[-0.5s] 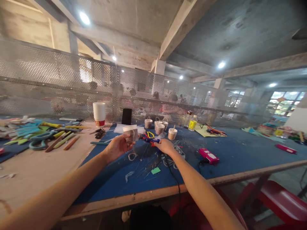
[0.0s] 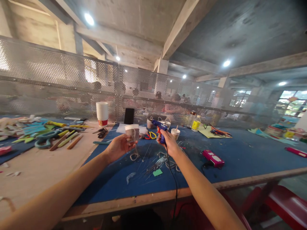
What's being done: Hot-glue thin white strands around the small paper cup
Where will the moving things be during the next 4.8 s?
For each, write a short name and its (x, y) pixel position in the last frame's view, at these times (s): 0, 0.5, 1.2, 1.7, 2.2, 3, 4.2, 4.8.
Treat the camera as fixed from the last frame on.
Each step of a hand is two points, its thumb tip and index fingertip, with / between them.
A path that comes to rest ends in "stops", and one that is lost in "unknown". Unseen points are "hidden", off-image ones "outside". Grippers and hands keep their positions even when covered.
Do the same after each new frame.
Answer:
blue hot glue gun: (160, 128) (160, 128) (150, 138) stops
left hand: (131, 137)/(132, 135) (134, 140)/(136, 136) (135, 142)/(137, 138) (137, 142)/(137, 138) (137, 142)/(137, 138) (137, 141)/(137, 138) stops
right hand: (161, 130)/(159, 133) (156, 132)/(155, 132) (146, 143)/(146, 141) (146, 143)/(147, 141) (146, 143)/(149, 142) (147, 143)/(149, 140) stops

